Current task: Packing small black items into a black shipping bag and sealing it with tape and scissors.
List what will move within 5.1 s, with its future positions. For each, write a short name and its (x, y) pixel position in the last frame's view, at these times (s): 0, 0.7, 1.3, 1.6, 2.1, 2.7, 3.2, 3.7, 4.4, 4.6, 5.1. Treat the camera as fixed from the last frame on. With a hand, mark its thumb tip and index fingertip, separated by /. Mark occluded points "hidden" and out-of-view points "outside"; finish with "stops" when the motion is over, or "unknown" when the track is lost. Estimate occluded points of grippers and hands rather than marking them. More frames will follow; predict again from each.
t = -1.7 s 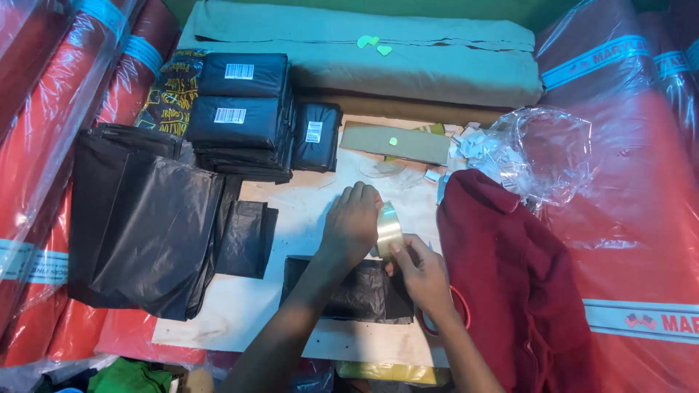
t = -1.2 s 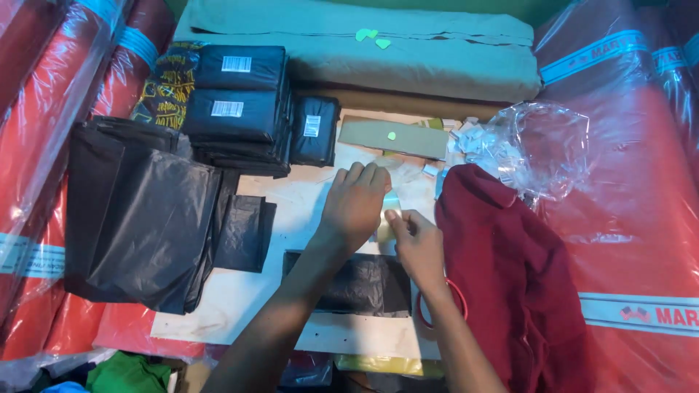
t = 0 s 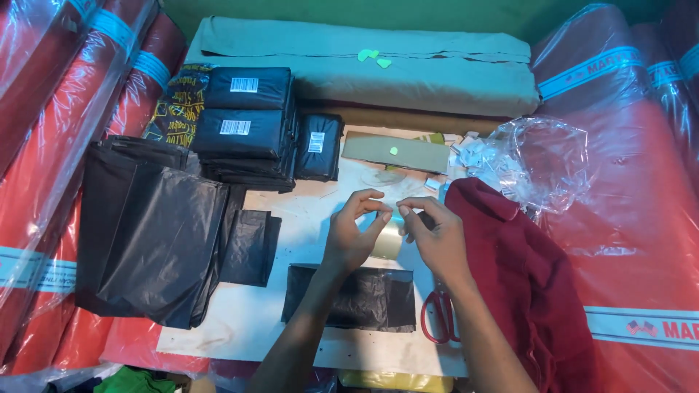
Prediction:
red-handled scissors: (440, 308) (440, 308) (439, 299) (450, 280) (448, 247) (441, 240) (441, 243) (431, 239) (444, 290) (435, 293) (416, 315)
left hand: (386, 216)/(382, 196) (392, 220)/(398, 216) (393, 228)/(396, 215) (392, 228)/(397, 216) (390, 231)/(397, 219) (389, 231)/(397, 221) (390, 233)/(398, 218) (390, 236)/(398, 217) (392, 230)/(385, 193) (390, 227)/(382, 189) (385, 228)/(377, 187)
right hand: (405, 209)/(398, 206) (408, 211)/(400, 201) (438, 313)/(445, 290) (456, 298)/(449, 266) (450, 266)/(435, 232) (443, 261)/(427, 231) (445, 262)/(431, 234) (439, 253)/(420, 231) (447, 292)/(455, 276) (441, 303)/(445, 287) (399, 266)/(395, 258)

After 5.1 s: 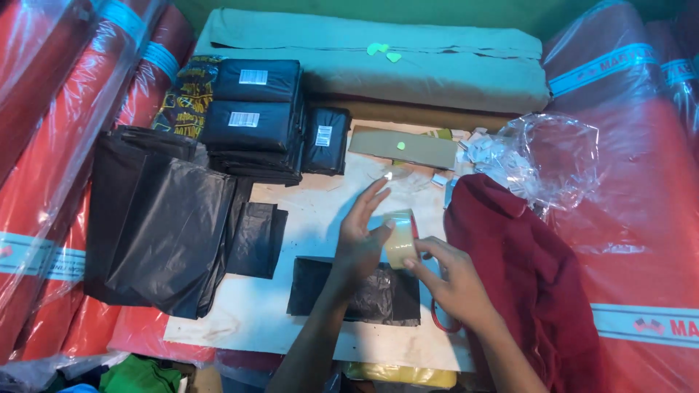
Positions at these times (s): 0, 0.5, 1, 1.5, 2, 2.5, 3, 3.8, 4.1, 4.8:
roll of clear tape: (400, 239) (409, 212) stops
left hand: (393, 222)/(386, 181) (366, 271)/(370, 249) (358, 283)/(361, 262) (360, 285)/(360, 264) (361, 298)/(365, 281) (361, 301)/(366, 281) (356, 300)/(362, 279) (357, 302)/(363, 282) (358, 304)/(362, 283) (358, 280)/(359, 267)
right hand: (407, 260)/(403, 252) (405, 246)/(400, 221) (406, 287)/(382, 257) (364, 252)/(360, 253) (383, 254)/(381, 249) (371, 267)/(371, 270) (365, 268)/(363, 269) (360, 273)/(365, 265) (365, 256)/(361, 248) (378, 274)/(373, 259)

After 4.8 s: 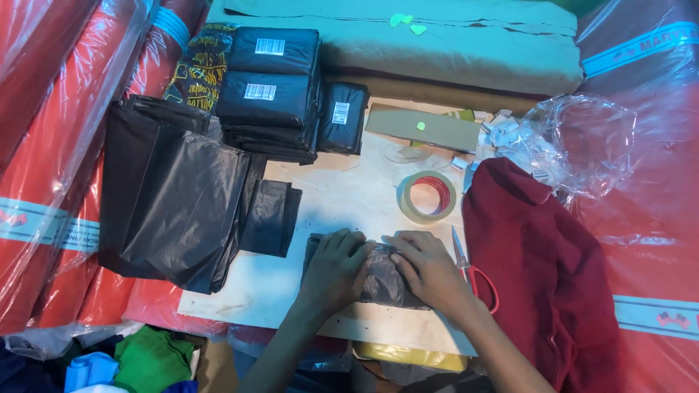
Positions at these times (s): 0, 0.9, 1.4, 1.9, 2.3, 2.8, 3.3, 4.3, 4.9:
roll of clear tape: (426, 198) (426, 198) (426, 198) (426, 198) (426, 198) (407, 208) stops
black plastic-wrapped package: (374, 272) (369, 274) (384, 270) (391, 269) (404, 266) stops
left hand: (372, 262)/(374, 249) (342, 289)/(341, 248) (361, 287)/(364, 249) (379, 281)/(377, 255) (381, 206)/(387, 183) (387, 196)/(390, 189) (386, 184)/(388, 184) (408, 201)/(415, 158) (408, 195)/(405, 176)
right hand: (393, 257)/(388, 241) (407, 297)/(393, 252) (413, 291)/(403, 256) (416, 277)/(415, 247) (419, 233)/(416, 219) (416, 230)/(408, 217) (410, 215)/(404, 201) (419, 187)/(414, 183) (425, 180)/(419, 178)

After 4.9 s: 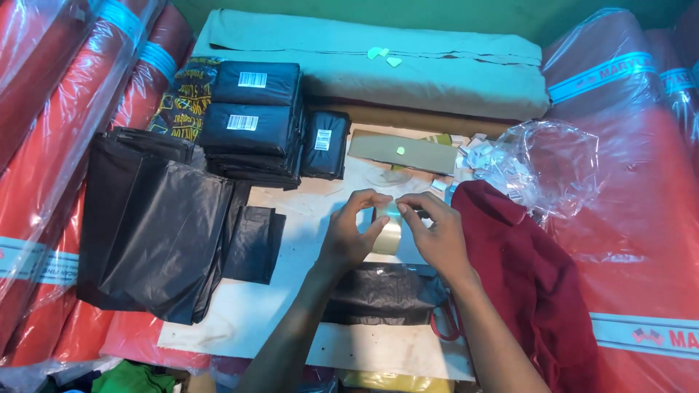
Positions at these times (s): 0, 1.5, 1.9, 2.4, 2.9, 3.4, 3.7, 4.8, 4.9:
roll of clear tape: (384, 230) (386, 231) (386, 235) (385, 237) (385, 237) (386, 234) (386, 235) (405, 217) (405, 217)
red-handled scissors: (443, 321) (499, 309) (455, 244) (438, 230) (447, 230) (483, 281) (482, 262) (485, 289) (485, 289)
left hand: (387, 219)/(383, 200) (388, 222)/(393, 208) (388, 225)/(397, 211) (389, 224)/(397, 213) (387, 227)/(394, 202) (389, 230)/(383, 198) (387, 232)/(381, 201) (351, 271)/(347, 255) (350, 276)/(348, 262)
right hand: (403, 204)/(396, 203) (497, 329)/(509, 306) (459, 268)/(445, 218) (440, 255)/(426, 211) (449, 250)/(436, 212) (478, 298)/(497, 284) (463, 283)/(467, 257) (365, 261)/(357, 256) (365, 265)/(359, 265)

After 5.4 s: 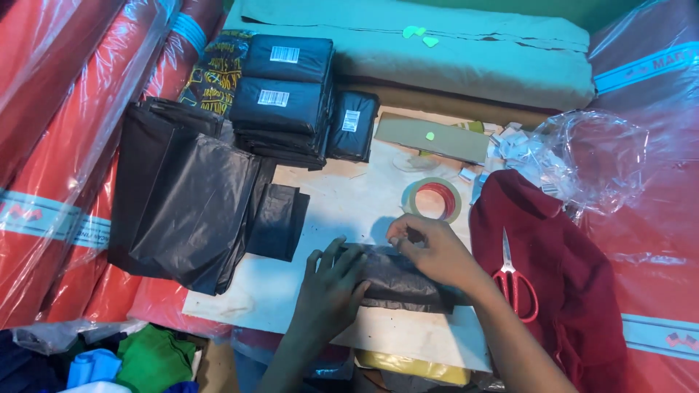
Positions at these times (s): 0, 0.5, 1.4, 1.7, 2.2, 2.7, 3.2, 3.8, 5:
left hand: (368, 282)/(367, 259) (364, 286)/(366, 262) (362, 290)/(369, 267) (363, 289)/(370, 266) (364, 275)/(370, 259) (377, 263)/(387, 248) (411, 274)/(414, 241) (419, 301)/(426, 259) (381, 260)/(378, 257)
right hand: (395, 239)/(391, 245) (376, 248)/(372, 253) (372, 257)/(370, 254) (374, 247)/(369, 236) (378, 256)/(371, 249) (435, 284)/(429, 270) (405, 342)/(397, 332) (409, 339)/(398, 333) (417, 325)/(422, 300)

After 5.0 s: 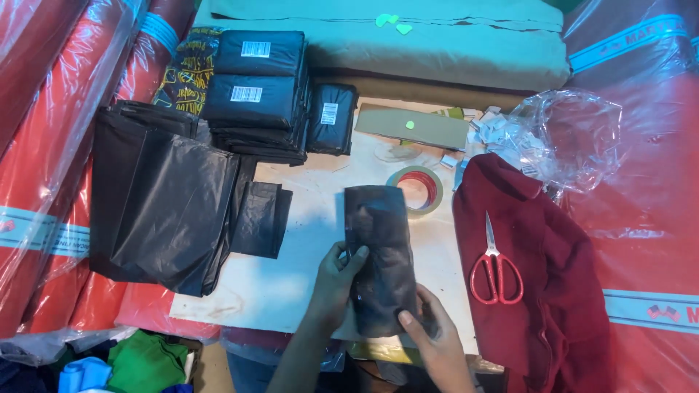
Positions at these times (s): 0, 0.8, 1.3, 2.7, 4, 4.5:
black plastic-wrapped package: (379, 260) (393, 268) stops
left hand: (365, 250)/(364, 247) (376, 280)/(373, 276) (358, 302)/(365, 305) (373, 287)/(371, 276) (377, 263)/(378, 254) (378, 266)/(376, 253)
right hand: (405, 312)/(410, 288) (438, 274)/(456, 249) (403, 291)/(401, 263) (412, 281)/(404, 255) (405, 272)/(404, 256) (408, 270)/(405, 254)

